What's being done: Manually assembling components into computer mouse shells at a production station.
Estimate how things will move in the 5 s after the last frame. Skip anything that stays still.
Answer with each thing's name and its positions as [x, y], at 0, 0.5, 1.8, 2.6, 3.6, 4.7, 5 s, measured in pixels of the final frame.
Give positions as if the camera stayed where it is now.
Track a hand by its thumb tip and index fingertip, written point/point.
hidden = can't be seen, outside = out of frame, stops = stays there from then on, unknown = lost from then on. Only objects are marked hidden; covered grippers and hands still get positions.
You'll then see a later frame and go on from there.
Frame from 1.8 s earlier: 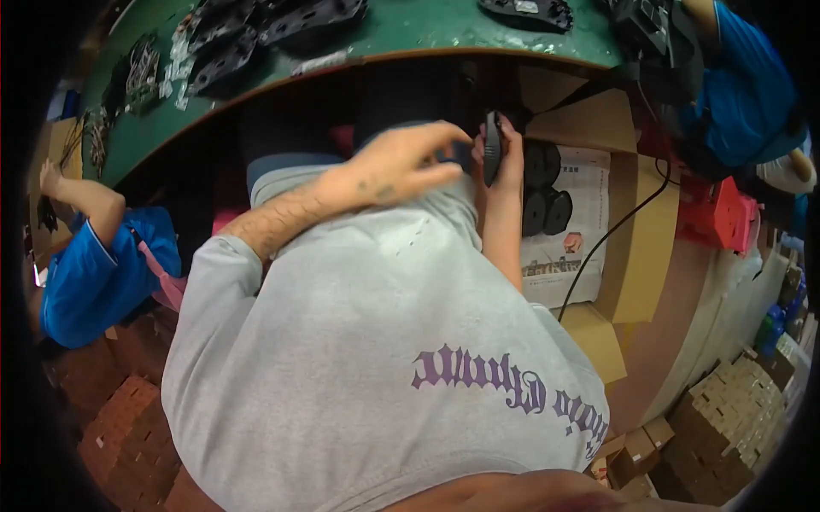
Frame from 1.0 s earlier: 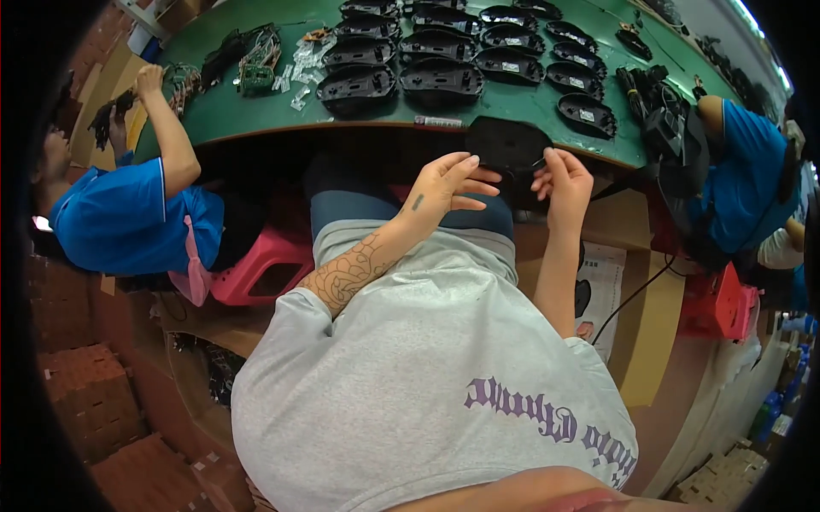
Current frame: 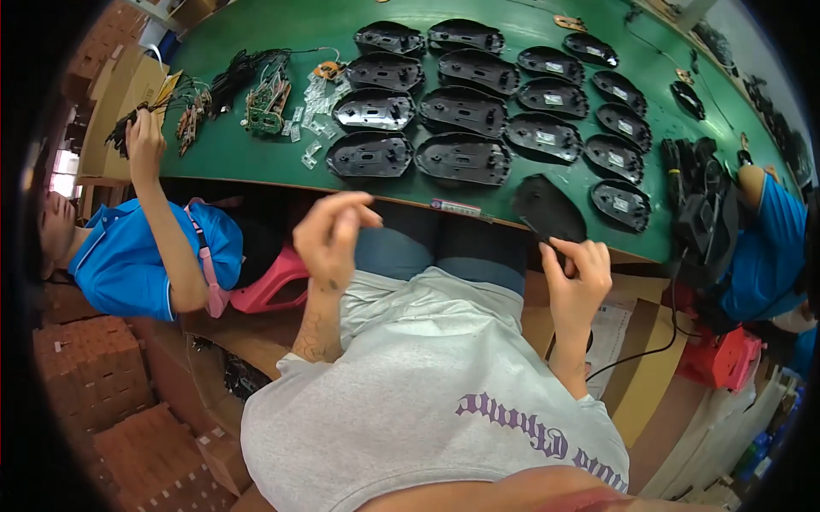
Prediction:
black mouse base shell: [550, 210] [564, 194] [543, 184] stops
clear plastic lens: hidden [316, 156] [584, 199] [540, 183] stops
left hand: [351, 209]/[363, 193] [310, 164]/[305, 152] [527, 255]/[548, 231] [507, 240]/[520, 214] [476, 285]/[501, 285] [481, 281]/[502, 276] [491, 289]/[514, 283]
right hand: [551, 244]/[559, 243] [533, 208]/[538, 220] [588, 213]/[595, 194] [560, 193]/[553, 174] [569, 345]/[595, 358] [573, 329]/[600, 339] [592, 339]/[612, 352]

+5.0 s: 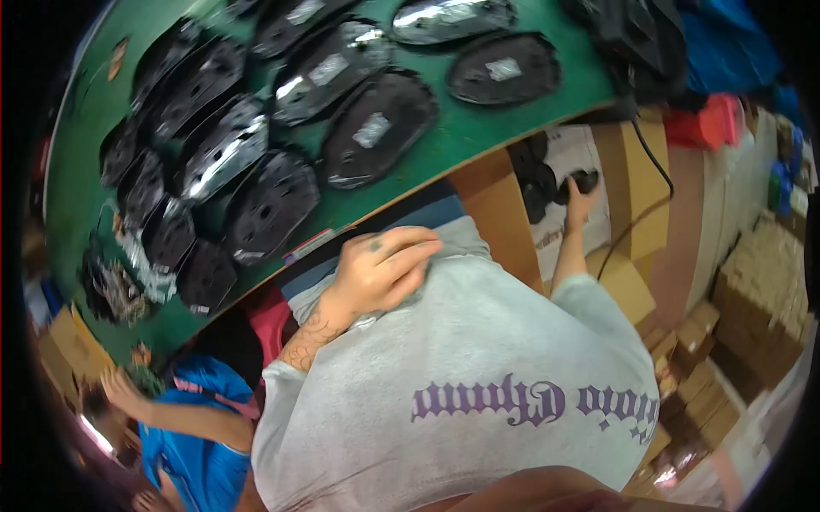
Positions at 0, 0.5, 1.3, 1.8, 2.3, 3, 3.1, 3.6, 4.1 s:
black mouse base shell: hidden hidden [440, 309] [464, 272] [385, 130] stops
black mouse base shell: hidden hidden hidden hidden hidden [410, 226] [406, 231] [476, 149] [349, 49]
left hand: [421, 263]/[438, 243] [421, 246]/[457, 200] [363, 237]/[399, 199] [358, 209]/[396, 192] [345, 192]/[388, 182] [373, 200]/[412, 192] [379, 206]/[417, 197] [381, 207]/[420, 198] [381, 191]/[414, 177]
right hand: [567, 179]/[594, 178] [430, 271]/[439, 187] [440, 293]/[431, 262] [466, 303]/[442, 236] [432, 159]/[354, 92] [435, 257]/[419, 226] [432, 248]/[420, 217] [505, 195]/[503, 85] [416, 59]/[345, 1]

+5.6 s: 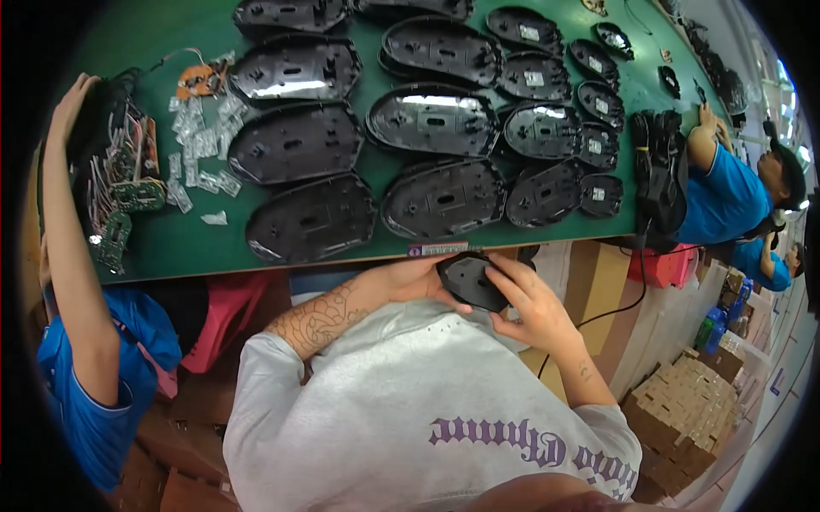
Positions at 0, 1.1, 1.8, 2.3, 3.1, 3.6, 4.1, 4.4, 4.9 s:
black mouse base shell: [474, 282] [612, 122] [545, 77] stops
black mouse base shell: hidden [449, 293] [449, 281] [455, 293] [566, 161] [538, 23] [533, 28] [526, 25] [526, 25]
left hand: [457, 244]/[482, 258] [450, 295]/[468, 283] [448, 276]/[465, 262] [450, 288]/[472, 276] [498, 307]/[519, 214] [464, 253]/[475, 248] [461, 249]/[466, 254] [455, 245]/[457, 256] [437, 346]/[458, 322]
right hand: [495, 313]/[493, 273] [656, 133]/[648, 115] [572, 62]/[566, 56] [586, 66]/[581, 57] [620, 202]/[627, 120] [559, 49]/outside [562, 43]/outside [740, 145]/[743, 111] [639, 241]/[626, 224]

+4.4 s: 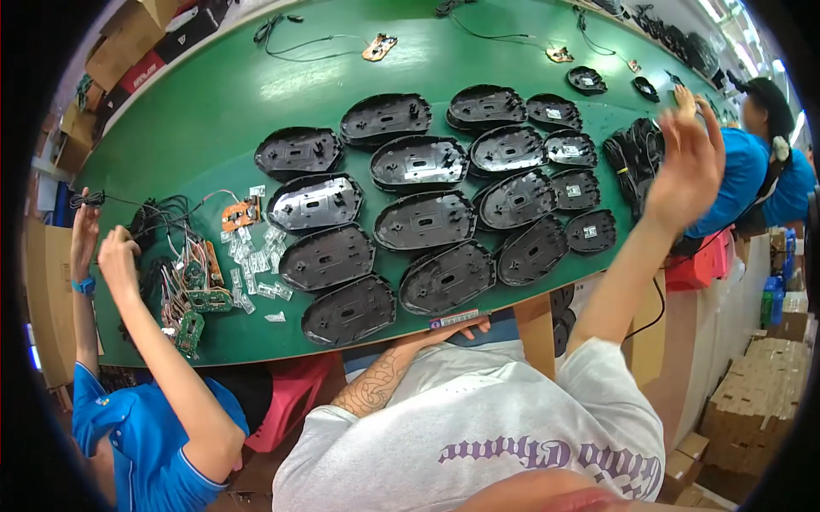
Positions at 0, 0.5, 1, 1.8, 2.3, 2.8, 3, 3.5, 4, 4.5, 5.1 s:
black mouse base shell with lens: [591, 232] [591, 232] [591, 232] [637, 220] [426, 55] [423, 61] [422, 64] hidden hidden hidden hidden
black mouse base shell: hidden hidden hidden hidden hidden hidden hidden hidden [585, 320] [542, 332] [632, 266]
left hand: [482, 314]/[488, 323] [461, 397]/[480, 376] [280, 306]/[280, 284] [445, 397]/[465, 389] [472, 314]/[476, 316] [449, 299]/[450, 298] [450, 299]/[447, 308] [446, 301]/[438, 319] [498, 333]/[493, 314] [537, 307]/[555, 301] [525, 283]/[536, 287]
right hand: [695, 132]/[689, 95] [605, 273]/[588, 264] [613, 229]/[616, 209] [637, 242]/[651, 203] [443, 69]/[433, 32] [686, 165]/[695, 144] [619, 293]/[622, 286] [553, 318]/[567, 317] [580, 322]/[589, 307] [530, 354]/[569, 307] [628, 275]/[631, 251]

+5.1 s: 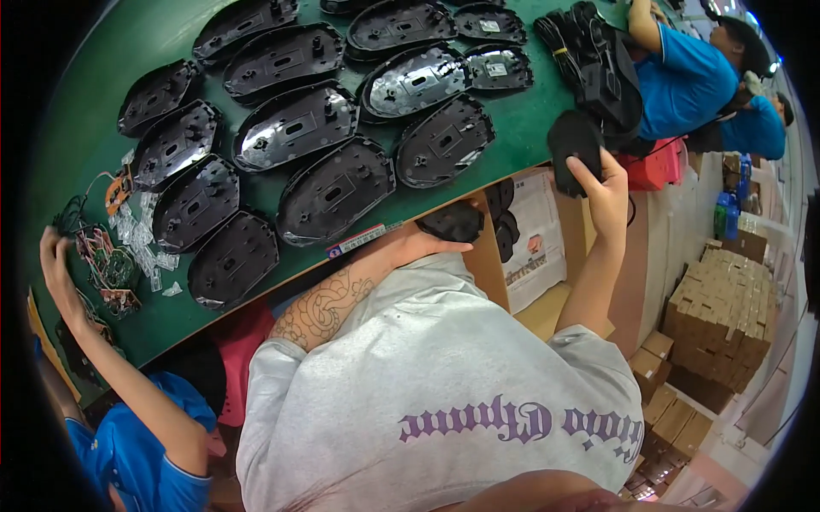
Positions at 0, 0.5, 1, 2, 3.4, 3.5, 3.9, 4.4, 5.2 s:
black mouse base shell: [575, 151] [527, 119] [526, 121] [521, 129] [521, 129] [521, 129] hidden hidden hidden
black mouse base shell: [451, 223] [444, 232] [462, 205] [433, 217] [567, 166] [559, 146] [526, 127] stops
clear plastic lens: hidden hidden hidden [527, 102] [519, 127] [519, 127] hidden hidden hidden
left hand: [442, 183]/[460, 185] [472, 211]/[487, 194] [442, 176]/[463, 170] [390, 182]/[434, 183] [493, 218]/[517, 207] [496, 225]/[516, 212] [489, 240]/[509, 226] [420, 237]/[439, 238] [408, 228]/[425, 225]
right hand: [573, 162]/[573, 134] [545, 94]/[545, 87] [149, 184]/[139, 178] [534, 113]/[539, 100] [565, 200]/[580, 135] [564, 180]/[577, 116] [535, 157]/[536, 92] [542, 201]/[535, 197] [491, 242]/[499, 229]

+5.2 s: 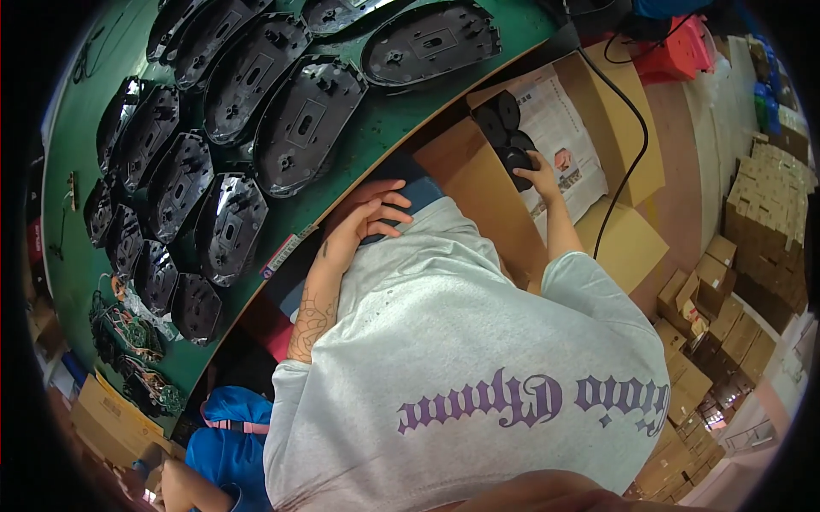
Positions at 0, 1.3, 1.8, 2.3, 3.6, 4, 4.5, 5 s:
black mouse base shell: [518, 168] [413, 213] [469, 121] [352, 291] outside outside outside outside
black mouse base shell: hidden hidden [466, 190] [436, 270] [386, 219] [384, 222] [405, 269] [330, 182]
left hand: [374, 197]/[399, 184] [391, 162]/[437, 153] [395, 218]/[431, 189] [403, 268]/[421, 236] [378, 220]/[399, 186] [379, 222]/[395, 189] [398, 279]/[418, 269] [376, 236]/[254, 142]
right hand: [515, 170]/[522, 152] [452, 203]/[460, 186] [527, 105]/[535, 96] [408, 259]/[419, 244] outside outside [426, 339]/[331, 254] [388, 222]/[289, 108]

